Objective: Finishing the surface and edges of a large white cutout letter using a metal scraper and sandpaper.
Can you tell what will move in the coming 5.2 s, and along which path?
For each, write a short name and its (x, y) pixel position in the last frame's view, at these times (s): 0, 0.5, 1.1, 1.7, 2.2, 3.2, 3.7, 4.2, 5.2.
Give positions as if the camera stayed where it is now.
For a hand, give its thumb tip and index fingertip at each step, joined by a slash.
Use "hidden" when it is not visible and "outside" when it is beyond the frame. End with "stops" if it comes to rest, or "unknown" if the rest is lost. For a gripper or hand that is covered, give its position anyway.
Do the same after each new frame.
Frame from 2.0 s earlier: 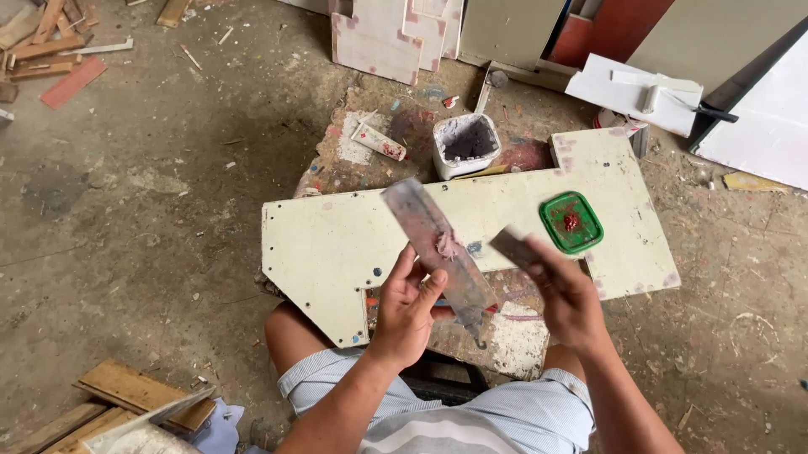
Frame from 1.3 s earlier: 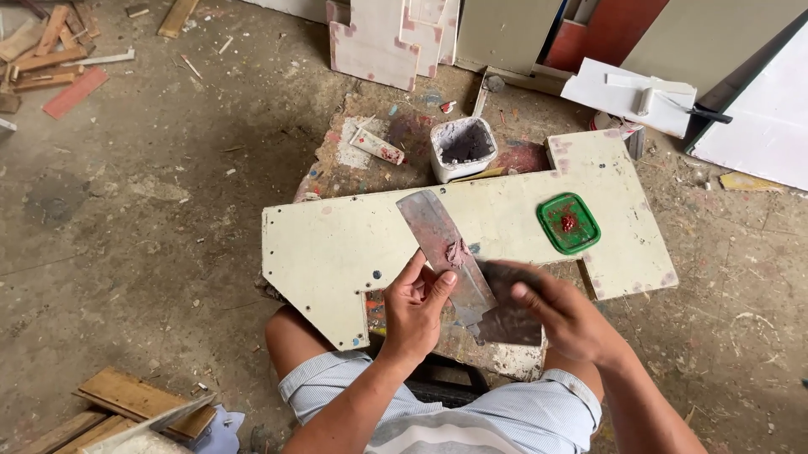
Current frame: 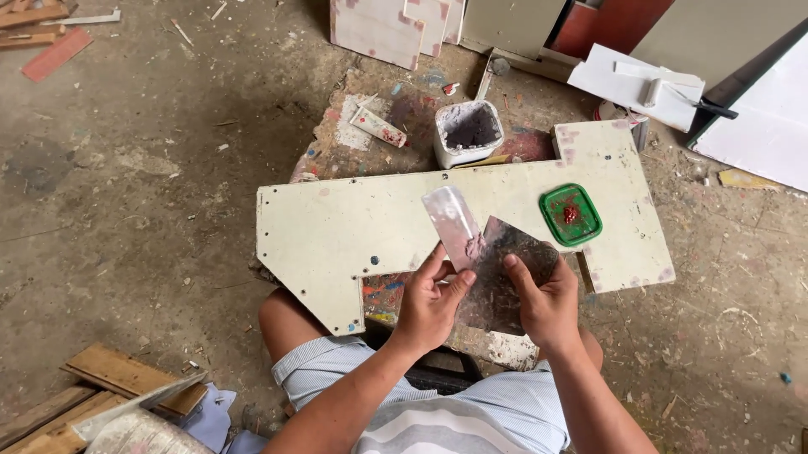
long narrow metal blade: (463, 246) (454, 265) (431, 235) (439, 236) (456, 246) (355, 248) stops
wide rectangular metal scraper: (508, 277) (550, 236) (557, 280) (497, 306) (504, 305) (531, 197) (496, 161) (489, 159) (489, 159)
left hand: (469, 278)/(454, 237) (449, 282)/(444, 248) (434, 255)/(428, 252) (446, 264)/(445, 244) (445, 274)/(438, 246) (350, 251)/(350, 231) stops
right hand: (510, 264)/(516, 267) (594, 231)/(575, 232) (577, 269)/(575, 263) (504, 273)/(495, 252) (503, 273)/(488, 259) (533, 202)/(521, 182) (500, 172)/(484, 169) stops

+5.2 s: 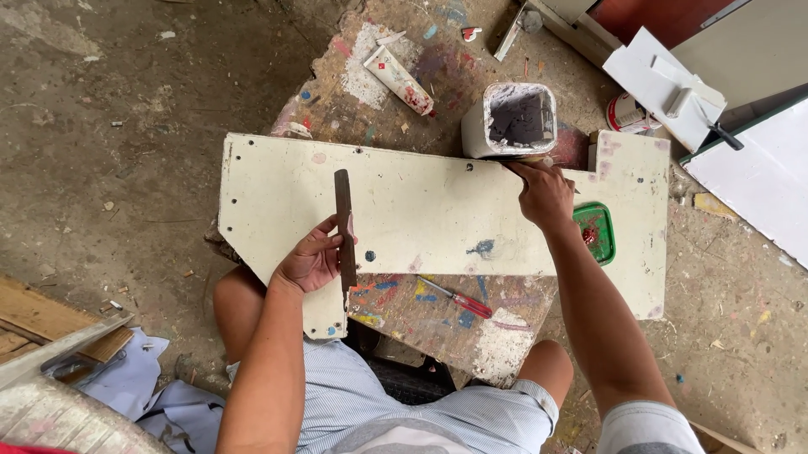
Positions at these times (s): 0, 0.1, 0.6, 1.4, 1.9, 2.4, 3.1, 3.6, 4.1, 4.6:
wide rectangular metal scraper: (525, 161) (524, 160) (537, 179) (517, 164) (559, 216) (568, 351) (508, 294) (506, 291) (512, 304) (502, 293)
right hand: (528, 178)/(509, 166) (528, 180)/(507, 165) (521, 195)/(501, 177) (520, 183)/(507, 167) (563, 224)/(546, 203) (566, 354)/(560, 325) (493, 307)/(478, 285) (488, 304)/(474, 282) (496, 318)/(481, 297) (492, 305)/(476, 278)

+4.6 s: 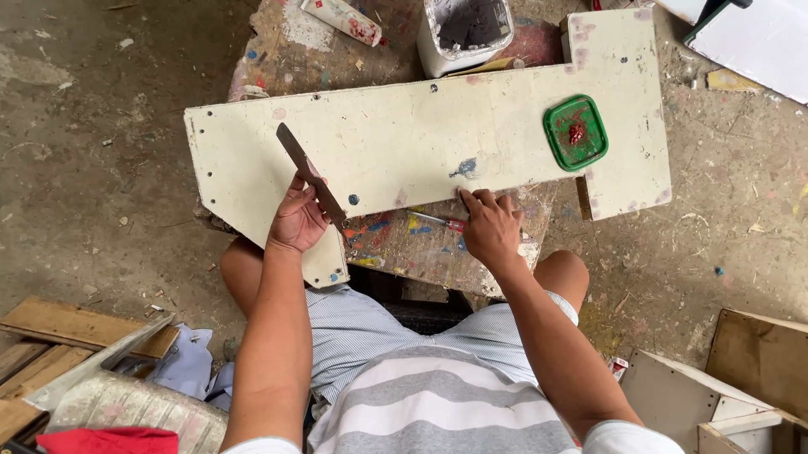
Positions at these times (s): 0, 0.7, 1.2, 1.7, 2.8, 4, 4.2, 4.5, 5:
long narrow metal blade: (312, 177) (310, 179) (309, 180) (349, 193) (363, 210) (413, 232) (451, 221) (477, 221) (484, 216)
wide rectangular metal scraper: (489, 202) (486, 208) (533, 226) (549, 253) (567, 239) (558, 241) (572, 253) (554, 282) (536, 282)
left hand: (312, 189)/(306, 173) (308, 189)/(304, 171) (303, 188)/(303, 168) (343, 200)/(338, 181) (352, 200)/(357, 200) (411, 240)/(407, 224) (455, 231)/(447, 217) (479, 231)/(475, 217) (488, 231)/(487, 221)
right hand: (480, 216)/(462, 195) (480, 225)/(464, 201) (524, 216)/(520, 207) (562, 244)/(562, 224) (585, 201)/(576, 207) (575, 217)/(587, 185) (591, 232)/(583, 237) (579, 252)/(564, 248) (555, 251)/(543, 247)

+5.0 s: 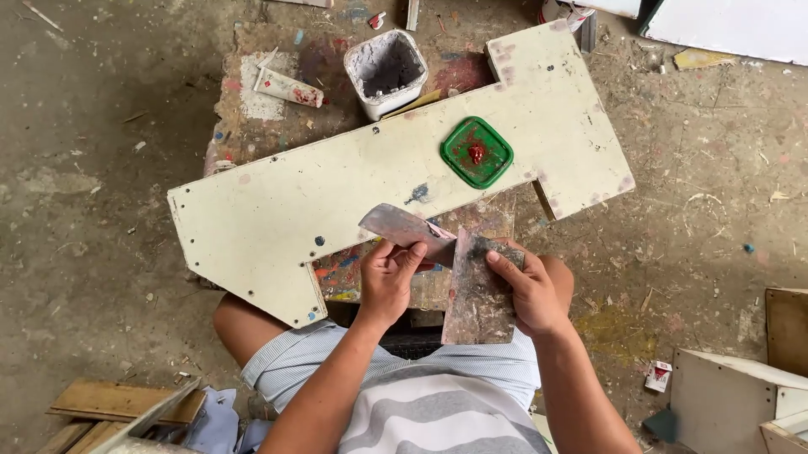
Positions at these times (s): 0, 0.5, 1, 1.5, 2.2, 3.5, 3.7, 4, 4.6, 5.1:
long narrow metal blade: (414, 235) (439, 232) (415, 213) (380, 175) (382, 184) stops
wide rectangular metal scraper: (481, 289) (490, 283) (555, 251) (562, 106) (523, 74) (518, 67) (521, 69) (515, 71) (508, 52) (499, 60)
left hand: (420, 248)/(418, 239) (442, 240)/(448, 234) (417, 204)/(413, 203) (375, 168)/(377, 162) (377, 179)/(380, 170) stops
right hand: (492, 256)/(482, 254) (494, 247)/(485, 242) (581, 217)/(564, 211) (560, 103)/(550, 84) (525, 77)/(517, 72) (520, 70)/(514, 66) (516, 76)/(505, 69) (520, 72)/(513, 71) (511, 51)/(501, 44) (510, 54)/(497, 49)

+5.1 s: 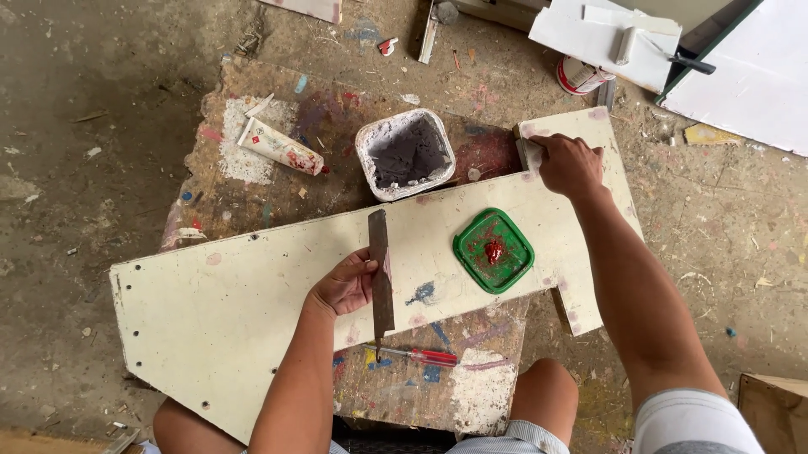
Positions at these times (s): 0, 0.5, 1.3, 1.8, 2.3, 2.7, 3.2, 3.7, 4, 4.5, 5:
wide rectangular metal scraper: (533, 153) (542, 151) (559, 129) (561, 133) (548, 132) (577, 158) (651, 126) (630, 123) (628, 127) (633, 124) (636, 115)
right hand: (548, 152)/(532, 139) (553, 158)/(535, 146) (559, 135)/(541, 126) (548, 143)/(527, 131) (549, 139)/(530, 128) (578, 167)/(563, 152) (633, 130)/(617, 115) (620, 132)/(594, 112) (615, 139)/(592, 119) (624, 139)/(600, 110) (623, 125)/(611, 109)

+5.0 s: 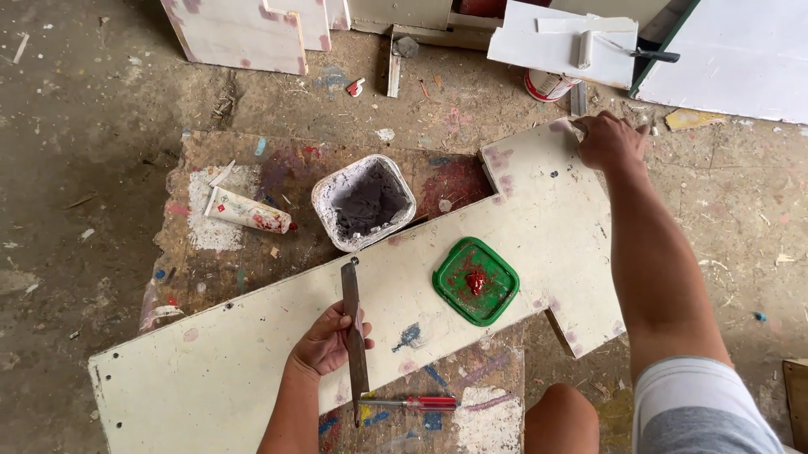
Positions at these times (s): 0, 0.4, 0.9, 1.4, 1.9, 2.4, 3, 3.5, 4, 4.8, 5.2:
long narrow metal blade: (355, 332) (355, 331) (351, 330) (353, 330) (352, 331) (350, 328) (357, 312) outside outside outside outside
wide rectangular metal scraper: (598, 126) (568, 146) (643, 237) (626, 237) (608, 231) (632, 239) outside outside outside outside outside
left hand: (351, 318)/(357, 313) (352, 318)/(353, 314) (346, 318)/(353, 315) (348, 318)/(355, 314) (348, 317)/(352, 316) (347, 315)/(350, 318) (351, 304)/(355, 298) outside outside outside outside
right hand: (587, 138)/(574, 123) (573, 151)/(549, 149) (648, 228)/(638, 237) (623, 223)/(626, 238) (607, 230)/(601, 225) (644, 244)/(624, 239) outside outside/(561, 423) outside outside outside

